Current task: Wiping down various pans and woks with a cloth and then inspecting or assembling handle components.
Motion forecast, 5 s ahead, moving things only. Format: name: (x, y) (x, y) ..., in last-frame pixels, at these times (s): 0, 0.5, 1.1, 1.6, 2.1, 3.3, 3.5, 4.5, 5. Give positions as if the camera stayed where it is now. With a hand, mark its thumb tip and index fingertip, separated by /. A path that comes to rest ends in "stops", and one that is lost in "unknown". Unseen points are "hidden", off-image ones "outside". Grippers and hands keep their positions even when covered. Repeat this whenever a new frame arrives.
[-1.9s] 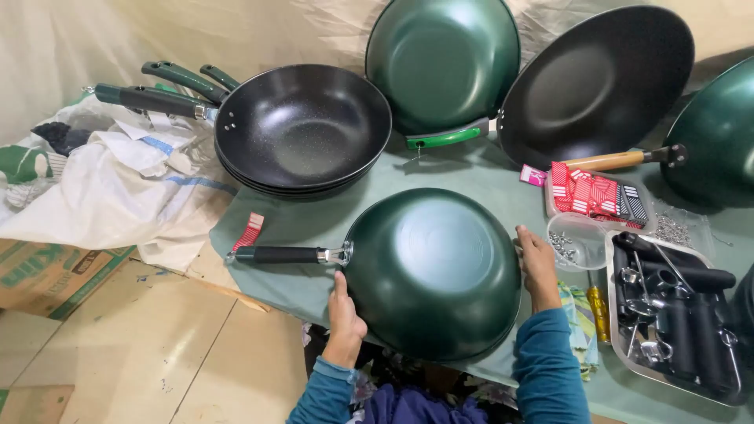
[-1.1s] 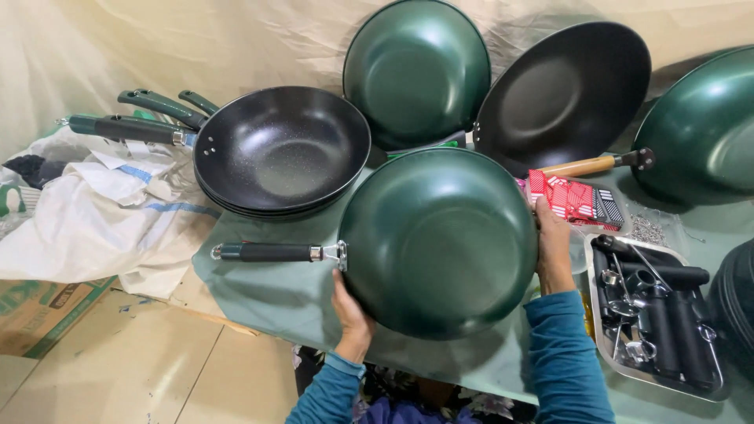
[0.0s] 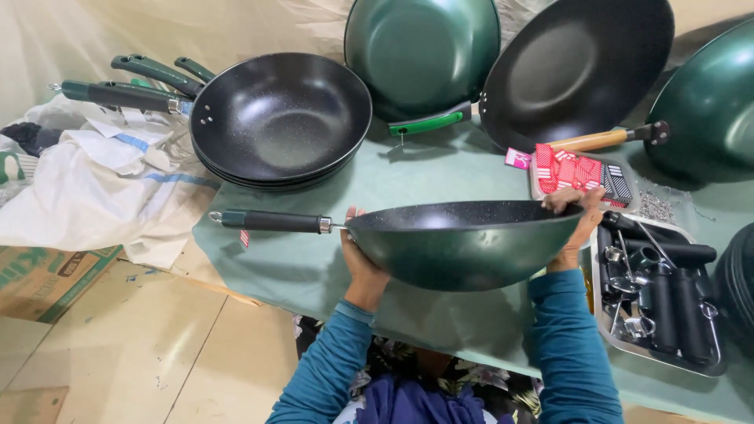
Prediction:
green wok with speckled black interior and black-green handle: (462, 243) (460, 239) (443, 233) (447, 233) (451, 233) stops
green and blue patterned cloth: (540, 290) (540, 290) (540, 290) (540, 290) (577, 291) (240, 218) (218, 216) (262, 216) (269, 226)
left hand: (344, 218)/(355, 206) (348, 215)/(365, 200) (362, 229)/(363, 220) (333, 245)/(349, 233) (292, 235)/(303, 221) (281, 223)/(306, 210) (281, 223)/(302, 212) (285, 225)/(295, 218) (281, 231)/(296, 220)
right hand: (601, 188)/(555, 209) (586, 193)/(536, 200) (546, 222)/(534, 228) (532, 298)/(549, 273) (612, 299)/(623, 265) (269, 238)/(244, 235) (234, 235)/(209, 231) (288, 233)/(259, 231) (293, 242)/(268, 227)

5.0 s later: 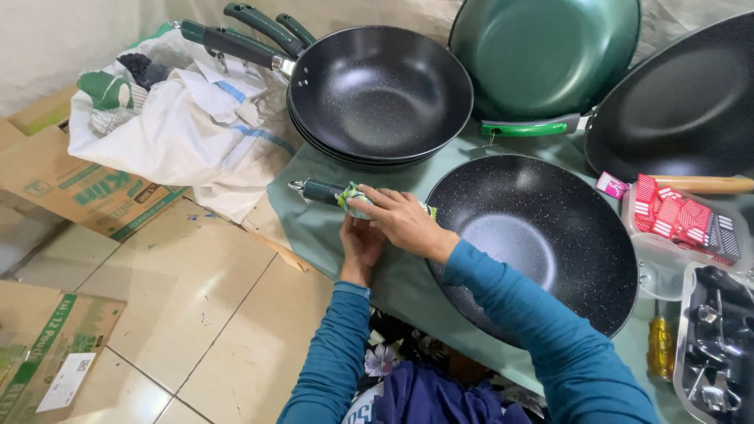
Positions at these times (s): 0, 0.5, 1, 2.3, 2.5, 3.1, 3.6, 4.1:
green and blue patterned cloth: (359, 201) (453, 158) (430, 226) (487, 219) (484, 277) (493, 230) (516, 226) (445, 239)
left hand: (351, 206)/(366, 198) (375, 210)/(386, 203) (405, 238)/(407, 208) (401, 224)/(407, 203) (401, 225)/(407, 203) (400, 223)/(406, 202) (401, 224)/(405, 204) (422, 241)/(418, 205)
right hand: (368, 221)/(349, 201) (455, 172)/(454, 135) (437, 253)/(423, 212) (507, 248)/(472, 219) (514, 311)/(466, 278) (509, 261)/(468, 229) (535, 250)/(504, 224) (461, 269)/(433, 233)

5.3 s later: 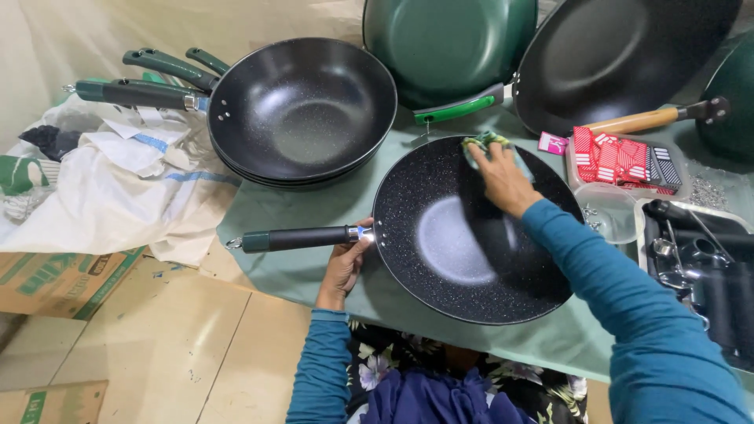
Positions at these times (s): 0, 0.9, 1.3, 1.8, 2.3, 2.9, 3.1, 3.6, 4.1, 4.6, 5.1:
green and blue patterned cloth: (491, 151) (381, 183) (394, 162) (505, 198) (519, 200) (545, 237) (554, 198) (454, 204) (475, 198) (409, 264) (394, 251)
right hand: (492, 177)/(473, 145) (392, 215)/(367, 187) (405, 188)/(375, 171) (507, 164)/(512, 148) (521, 159)/(529, 152) (559, 217)/(575, 191) (545, 191)/(549, 168) (450, 235)/(428, 212) (472, 222)/(449, 201) (426, 281)/(391, 250) (406, 272)/(376, 232)

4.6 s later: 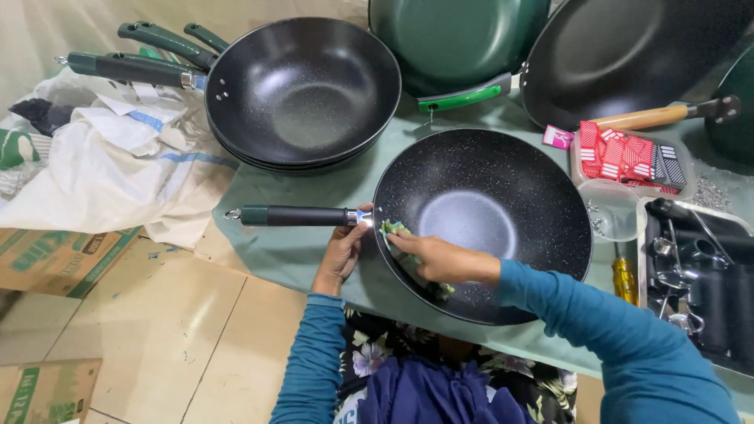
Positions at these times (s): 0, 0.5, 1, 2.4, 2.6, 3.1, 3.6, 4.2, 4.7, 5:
green wok with speckled black interior and black-green handle: (482, 226) (481, 227) (482, 226) (479, 223) (478, 222) (497, 223) (490, 225) stops
green and blue patterned cloth: (406, 250) (392, 235) (395, 260) (604, 245) (639, 236) (507, 253) (507, 227) (450, 260) (431, 179) (452, 234)
left hand: (369, 222)/(370, 204) (369, 223)/(370, 204) (371, 223)/(371, 205) (367, 223)/(369, 205) (359, 232)/(365, 228) (417, 256)/(425, 253) (515, 272)/(529, 248) (463, 302)/(465, 282) (433, 229)/(441, 206) (460, 277)/(470, 256)
right hand: (423, 267)/(389, 235) (403, 257)/(374, 216) (409, 278)/(376, 256) (613, 279)/(589, 296) (657, 284)/(617, 278) (585, 256)/(585, 225) (577, 276)/(578, 226) (583, 275)/(570, 229) stops

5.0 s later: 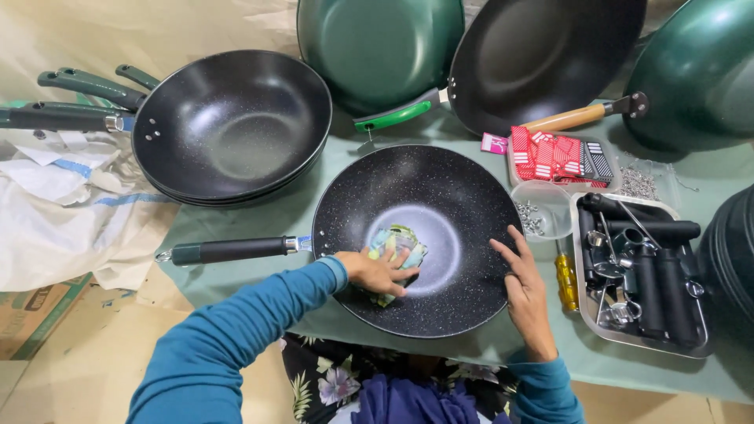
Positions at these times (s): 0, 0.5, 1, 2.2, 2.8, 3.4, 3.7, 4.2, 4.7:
green and blue patterned cloth: (397, 251) (450, 214) (464, 219) (450, 251) (475, 213) (413, 253) (424, 199) (380, 254) (398, 194)
left hand: (407, 294)/(418, 271) (440, 254)/(465, 212) (463, 261)/(481, 233) (457, 290)/(470, 264) (492, 250)/(498, 217) (419, 290)/(431, 273) (445, 244)/(446, 215) (394, 307)/(402, 275) (432, 249)/(429, 206)
right hand: (512, 280)/(491, 237) (512, 281)/(538, 232) (512, 278)/(544, 228) (507, 272)/(512, 230) (505, 274)/(524, 228) (508, 274)/(516, 229) (504, 274)/(506, 232) (504, 274)/(496, 240) (506, 278)/(495, 245)

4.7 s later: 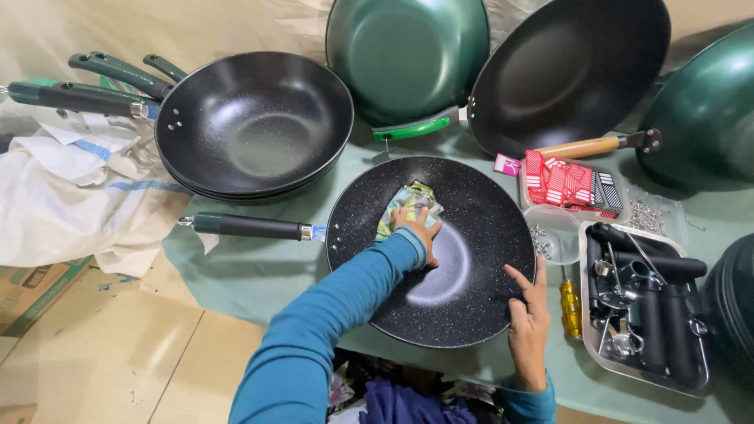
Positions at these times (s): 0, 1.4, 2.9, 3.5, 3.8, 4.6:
green wok with speckled black interior and black-green handle: (431, 251) (431, 250) (432, 268) (432, 266) stops
green and blue patterned cloth: (411, 207) (455, 283) (433, 229) (395, 267) (429, 230) (412, 268)
left hand: (441, 266)/(441, 222) (460, 323)/(464, 296) (449, 276)/(449, 234) (399, 313)/(407, 284) (447, 274)/(443, 236) (424, 312)/(428, 277)
right hand: (517, 303)/(508, 269) (517, 302)/(506, 271) (522, 321)/(503, 292) stops

